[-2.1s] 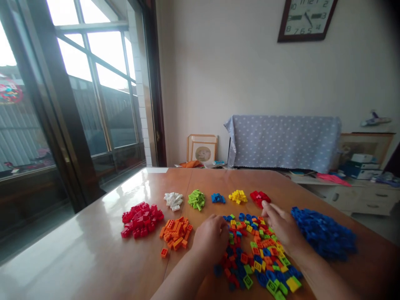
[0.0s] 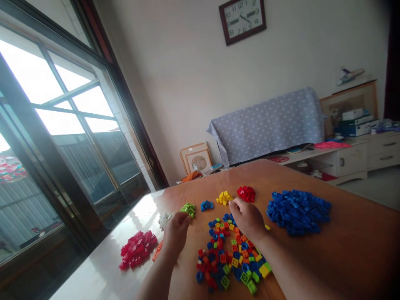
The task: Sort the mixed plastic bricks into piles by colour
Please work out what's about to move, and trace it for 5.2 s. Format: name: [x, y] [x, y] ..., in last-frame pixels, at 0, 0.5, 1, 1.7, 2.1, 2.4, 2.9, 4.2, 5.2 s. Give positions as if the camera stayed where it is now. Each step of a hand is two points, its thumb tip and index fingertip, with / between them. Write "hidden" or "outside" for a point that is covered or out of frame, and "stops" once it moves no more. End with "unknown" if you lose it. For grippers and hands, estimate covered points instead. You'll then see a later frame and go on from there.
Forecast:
blue plastic brick: hidden hidden hidden hidden hidden hidden hidden [219, 225] [252, 197]
right hand: [233, 203]/[235, 212] [233, 201]/[234, 210] [233, 201]/[235, 211] [234, 201]/[237, 211] [232, 202]/[235, 212] [233, 201]/[235, 211] [228, 208]/[227, 213] [216, 230]/[217, 227] [250, 200]/[254, 193]

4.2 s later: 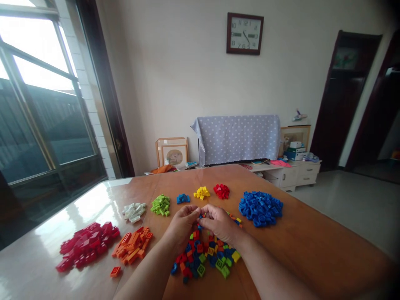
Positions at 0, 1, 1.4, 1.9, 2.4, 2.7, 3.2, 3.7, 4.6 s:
pile of mixed-colour bricks: [208, 250] [208, 250] [208, 250] [208, 250] [208, 250] [208, 250] [209, 242] [209, 241] [211, 238]
blue plastic brick: [201, 217] [232, 193] [260, 196] [267, 201] [276, 204] [270, 207] hidden hidden hidden
left hand: [201, 209]/[199, 210] [178, 219]/[180, 217] [185, 215]/[182, 206] [181, 209]/[181, 206] [184, 214]/[185, 218] [184, 215]/[185, 220] [198, 229]/[194, 215] [211, 261]/[202, 218] [194, 231]/[198, 222]
right hand: [199, 220]/[199, 218] [231, 195]/[233, 189] [257, 195]/[259, 192] [266, 202]/[268, 197] [274, 207]/[276, 201] [270, 209]/[271, 202] [269, 208]/[266, 206] [227, 276]/[220, 229] [217, 210]/[216, 202]

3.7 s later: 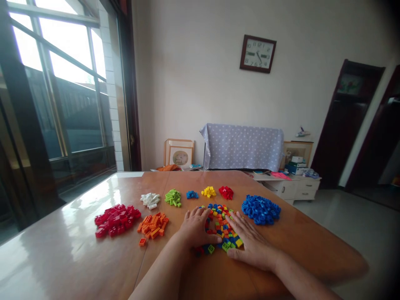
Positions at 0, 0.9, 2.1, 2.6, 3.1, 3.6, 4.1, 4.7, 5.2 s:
left hand: [220, 242]/[212, 210] [205, 219]/[208, 214] [211, 223]/[213, 221] [211, 222]/[217, 214] [211, 222]/[214, 220] [213, 223]/[218, 219] [213, 223]/[218, 219] [214, 222]/[217, 220] [210, 217]/[210, 211]
right hand: [232, 255]/[227, 220] [224, 206]/[222, 200] [226, 218]/[225, 221] [225, 219]/[220, 217] [225, 219]/[221, 218] [222, 216]/[218, 214] [222, 213]/[222, 216] [222, 220]/[219, 217] [214, 220]/[212, 212]

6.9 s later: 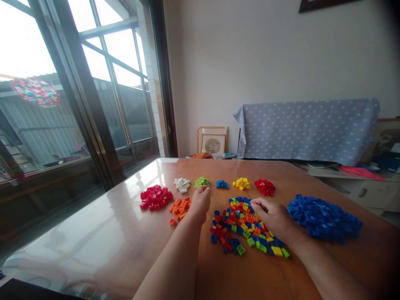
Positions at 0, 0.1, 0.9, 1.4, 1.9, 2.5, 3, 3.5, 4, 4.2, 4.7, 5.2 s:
right hand: [255, 205]/[251, 205] [255, 206]/[251, 206] [254, 207]/[251, 206] [254, 208]/[252, 206] [262, 212]/[259, 213] [258, 221]/[255, 220] [256, 216]/[257, 217] [247, 213]/[246, 212] [252, 208]/[249, 206] [252, 207]/[249, 206] [255, 204]/[253, 205] [256, 205]/[255, 205]

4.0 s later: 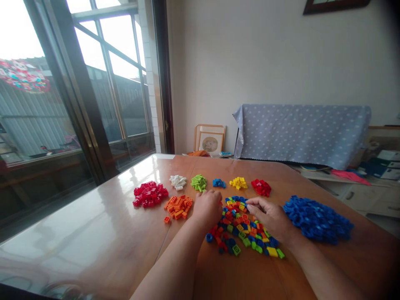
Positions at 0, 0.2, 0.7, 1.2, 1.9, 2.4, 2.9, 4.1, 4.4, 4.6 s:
orange plastic brick: hidden hidden hidden hidden hidden hidden [245, 209] [249, 200] stops
left hand: [219, 205]/[221, 204] [206, 205]/[208, 203] [235, 204]/[227, 203] [227, 199]/[216, 203] [229, 205]/[230, 202] [235, 209]/[235, 210] [239, 218]/[243, 210] [207, 207]/[204, 208] [205, 202]/[204, 203] [206, 192]/[208, 190]
right hand: [250, 208]/[246, 205] [250, 207]/[246, 206] [252, 204]/[250, 205] [253, 205]/[252, 205] [251, 216]/[248, 213] [249, 221]/[247, 218] [244, 213]/[246, 210] [251, 203]/[248, 202] stops

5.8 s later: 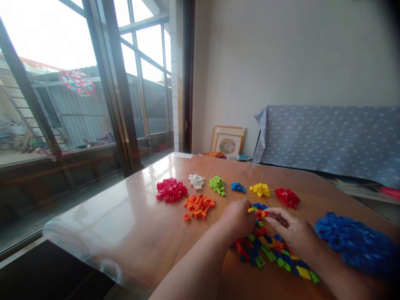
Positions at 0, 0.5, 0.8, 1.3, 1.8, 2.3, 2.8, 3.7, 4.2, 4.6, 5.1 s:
left hand: [255, 213]/[253, 213] [255, 219]/[257, 213] [236, 210]/[237, 208] [228, 198]/[229, 197] [251, 196]/[242, 202] [254, 202]/[235, 200] [254, 203]/[237, 207] [256, 228]/[260, 233] [262, 228]/[263, 226] [261, 221]/[261, 220] [233, 203]/[233, 201]
right hand: [267, 220]/[265, 214] [265, 221]/[262, 214] [269, 218]/[266, 215] [277, 214]/[273, 214] [277, 214]/[274, 215] [278, 216]/[276, 214] [284, 213]/[282, 213] [273, 229]/[267, 229] [268, 223]/[269, 229] [267, 220]/[263, 224] [272, 215]/[268, 216]

